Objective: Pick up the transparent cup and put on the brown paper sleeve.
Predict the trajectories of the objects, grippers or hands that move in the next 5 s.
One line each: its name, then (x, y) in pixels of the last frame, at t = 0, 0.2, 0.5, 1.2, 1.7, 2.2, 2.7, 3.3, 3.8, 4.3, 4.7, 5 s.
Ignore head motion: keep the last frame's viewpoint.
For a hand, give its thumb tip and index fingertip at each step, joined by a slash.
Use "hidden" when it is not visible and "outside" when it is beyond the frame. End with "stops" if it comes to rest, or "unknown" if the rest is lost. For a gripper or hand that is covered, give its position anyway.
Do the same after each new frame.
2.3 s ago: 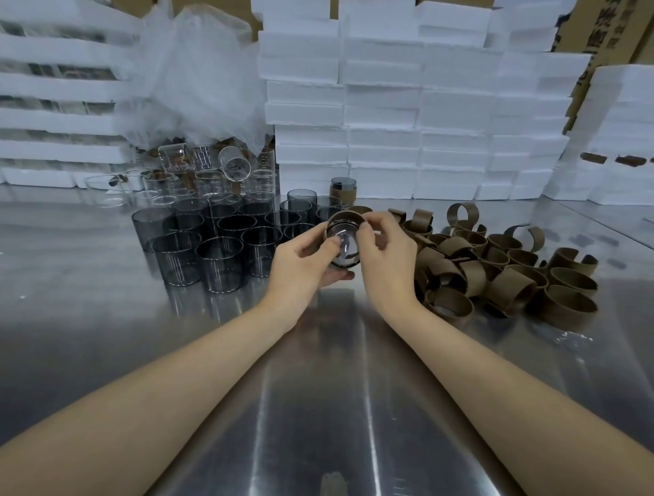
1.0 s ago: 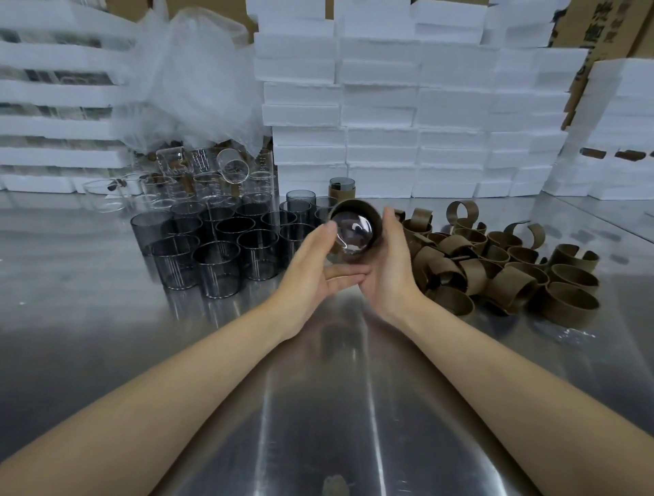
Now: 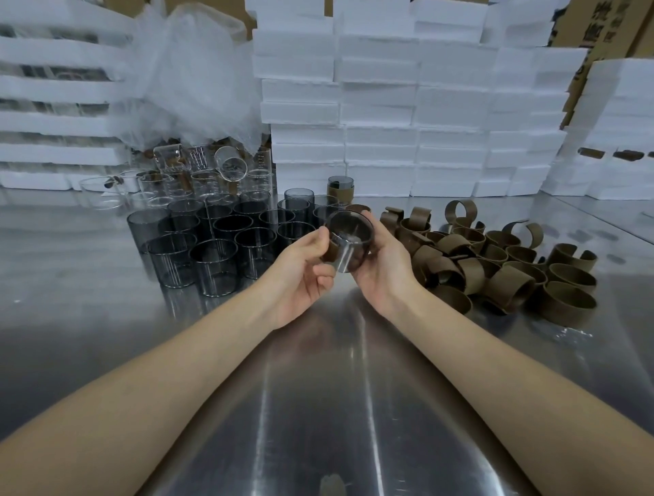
smoky transparent glass cup: (347, 242) (353, 245) (348, 245) (344, 242) (340, 240) (351, 236) (359, 244) (361, 220) (359, 200) stops
brown paper sleeve: (347, 240) (352, 242) (348, 242) (344, 245) (340, 242) (350, 239) (356, 250) (362, 225) (359, 204) stops
left hand: (333, 230)/(340, 233) (336, 234)/(343, 233) (331, 234)/(343, 235) (351, 271)/(341, 216) (345, 269)/(330, 214) (326, 256)/(327, 229) (318, 267)/(330, 246) (320, 269)/(336, 254) (320, 269)/(345, 258) (327, 271)/(352, 263) (328, 260)/(342, 246) (324, 271)/(323, 245)
right hand: (364, 227)/(355, 213) (374, 221)/(346, 222) (361, 219)/(347, 213) (367, 220)/(340, 222) (372, 217)/(341, 221) (353, 212)/(365, 214) (364, 239)/(365, 227) (347, 249)/(357, 236) (348, 227)/(352, 218) (351, 214)/(361, 206) (350, 233)/(350, 224) (345, 269)/(334, 257)

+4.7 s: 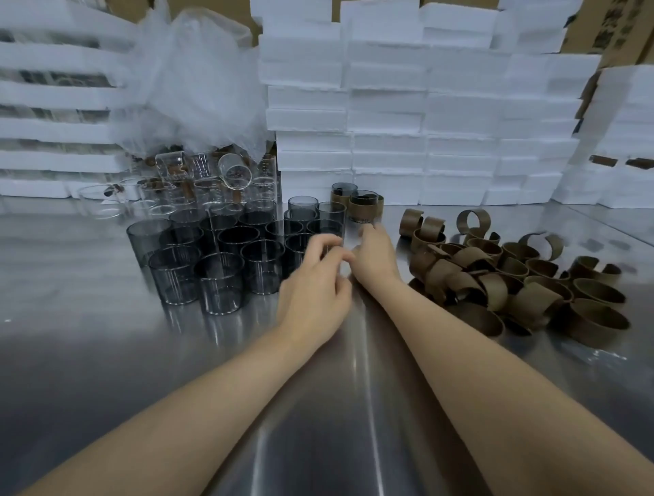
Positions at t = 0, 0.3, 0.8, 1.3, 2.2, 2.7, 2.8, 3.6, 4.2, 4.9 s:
smoky transparent glass cup: (304, 254) (307, 258) (361, 261) (368, 250) (361, 262) (350, 278) (349, 280) (368, 257) (353, 269) (354, 262)
left hand: (340, 275)/(355, 260) (335, 286)/(334, 259) (358, 273)/(366, 265) (365, 271)/(357, 224) (343, 250)/(353, 238) (363, 258)/(343, 247) (372, 264)/(340, 245) (370, 279)/(345, 243) (305, 235)/(333, 248) (373, 281)/(357, 228)
right hand: (360, 244)/(360, 234) (356, 284)/(344, 270) (348, 278)/(365, 226) (346, 269)/(364, 224) (353, 296)/(349, 238) (343, 287)/(335, 248) (344, 287)/(334, 248) (348, 288)/(347, 244) (343, 306)/(334, 247) (361, 237)/(323, 261)

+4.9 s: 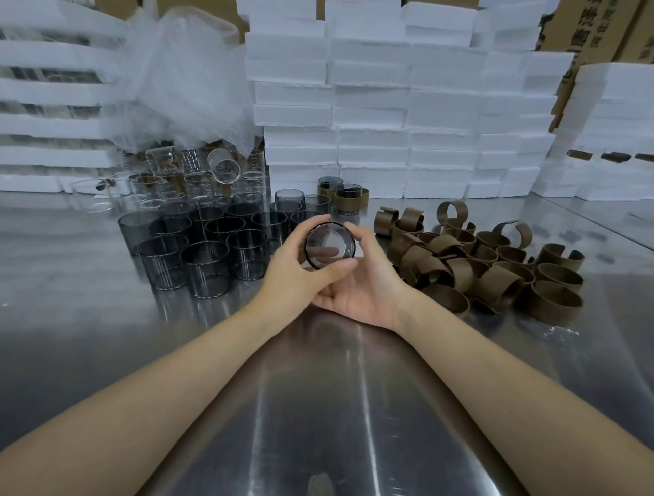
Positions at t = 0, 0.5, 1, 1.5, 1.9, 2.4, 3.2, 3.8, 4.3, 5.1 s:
smoky transparent glass cup: (329, 246) (322, 249) (309, 248) (306, 249) (313, 253) (311, 257) (308, 265) (336, 244) (337, 246) (349, 255)
left hand: (348, 265)/(333, 216) (300, 213)/(327, 220) (341, 254)/(326, 226) (310, 219)/(320, 226) (285, 217)/(310, 209) (355, 263)/(359, 223) (267, 219)/(317, 230) (320, 233)/(335, 233) (349, 246)/(340, 241) (361, 273)/(340, 232)
right hand: (337, 224)/(302, 248) (327, 228)/(301, 263) (328, 231)/(295, 251) (323, 229)/(287, 260) (301, 262)/(303, 245) (347, 237)/(338, 245) (311, 295)/(313, 257) (333, 275)/(341, 206) (343, 268)/(339, 213) (390, 224)/(345, 230)

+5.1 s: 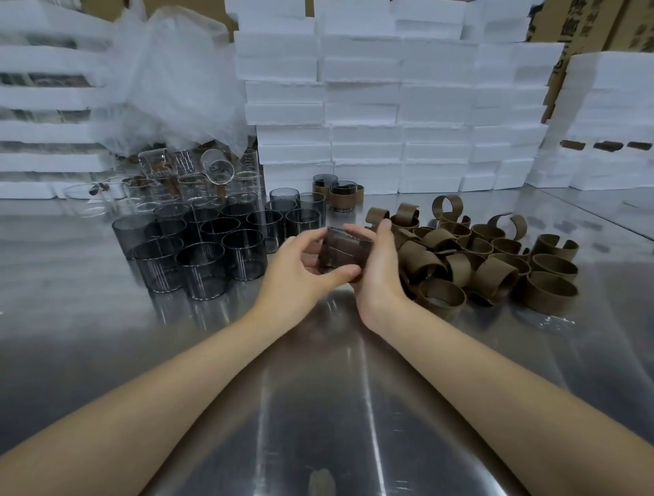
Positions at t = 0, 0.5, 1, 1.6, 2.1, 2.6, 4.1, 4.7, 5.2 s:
smoky transparent glass cup: (344, 252) (320, 229) (329, 248) (313, 251) (306, 245) (309, 252) (323, 251) stops
brown paper sleeve: hidden hidden hidden hidden hidden hidden (337, 232) (331, 240) (328, 245)
left hand: (357, 269)/(335, 229) (294, 225)/(325, 224) (318, 235)/(302, 205) (288, 212)/(309, 212) (307, 229)/(296, 217) (313, 230)/(318, 231) (313, 237)/(317, 226) (324, 257)/(330, 231) (316, 263)/(329, 232)
right hand: (385, 220)/(340, 227) (331, 213)/(329, 202) (321, 271)/(331, 246) (317, 288)/(309, 256) (346, 263)/(347, 227) (386, 256)/(379, 233) (352, 218)/(355, 234) (339, 228)/(354, 241) (336, 231)/(333, 232)

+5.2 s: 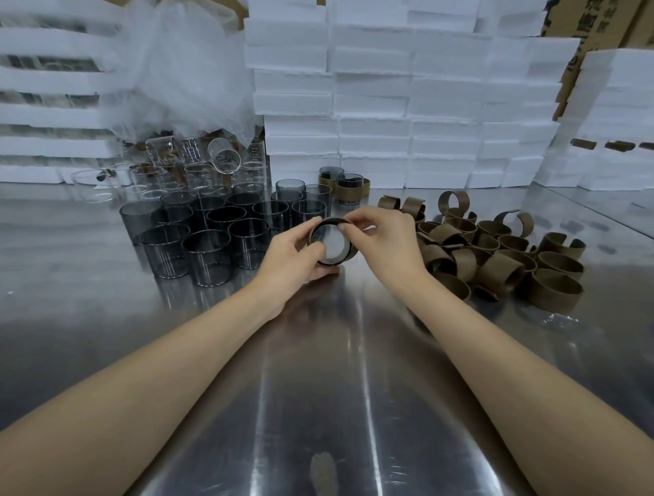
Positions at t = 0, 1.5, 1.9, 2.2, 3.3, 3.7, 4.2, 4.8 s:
smoky transparent glass cup: (332, 241) (331, 234) (336, 228) (336, 224) (329, 232) (326, 235) (342, 242) (355, 199)
brown paper sleeve: (333, 236) (332, 223) (336, 220) (336, 219) (329, 234) (326, 238) (342, 246) (355, 202)
left hand: (321, 253)/(335, 223) (317, 213)/(328, 228) (317, 213)/(329, 222) (318, 216)/(329, 219) (328, 266)/(322, 211) (322, 264)/(319, 216) (326, 265)/(329, 221) (299, 255)/(324, 240)
right hand: (342, 222)/(339, 223) (351, 206)/(332, 211) (356, 202)/(340, 194) (354, 204)/(342, 189) (348, 225)/(324, 218) (348, 244)/(330, 207) (335, 248)/(342, 222) (337, 263)/(337, 250)

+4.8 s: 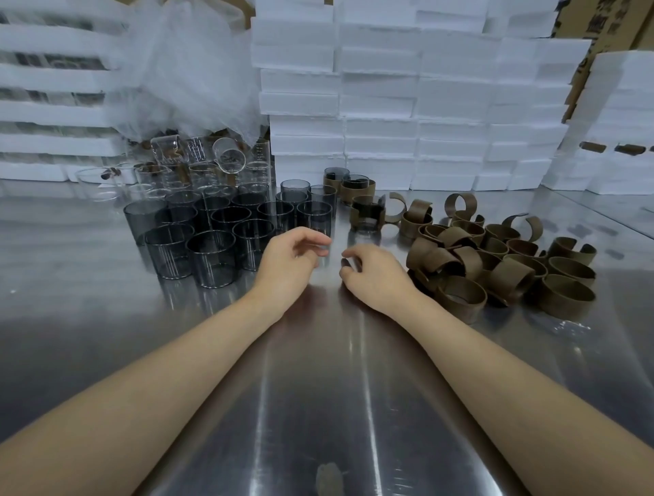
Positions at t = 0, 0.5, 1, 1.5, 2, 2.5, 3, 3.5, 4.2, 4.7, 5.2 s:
smoky transparent glass cup: (253, 244) (252, 246) (333, 254) (343, 232) (349, 234) (349, 238) (329, 259) (332, 247) (347, 236) (334, 237) (332, 244)
left hand: (304, 257)/(329, 242) (307, 253)/(308, 239) (329, 246)/(325, 204) (349, 258)/(340, 216) (346, 256)/(340, 209) (325, 232)/(336, 219) (337, 234)/(322, 217) (356, 262)/(322, 209) (324, 240)/(328, 207) (301, 230)/(326, 222) (344, 238)/(343, 214)
right hand: (343, 266)/(342, 252) (343, 266)/(340, 260) (341, 271)/(336, 244) (332, 252)/(347, 209) (325, 258)/(352, 212) (334, 269)/(350, 223) (329, 269)/(318, 230) (321, 275)/(333, 232) (327, 271)/(347, 227) (317, 255)/(332, 225) (340, 220)/(301, 250)

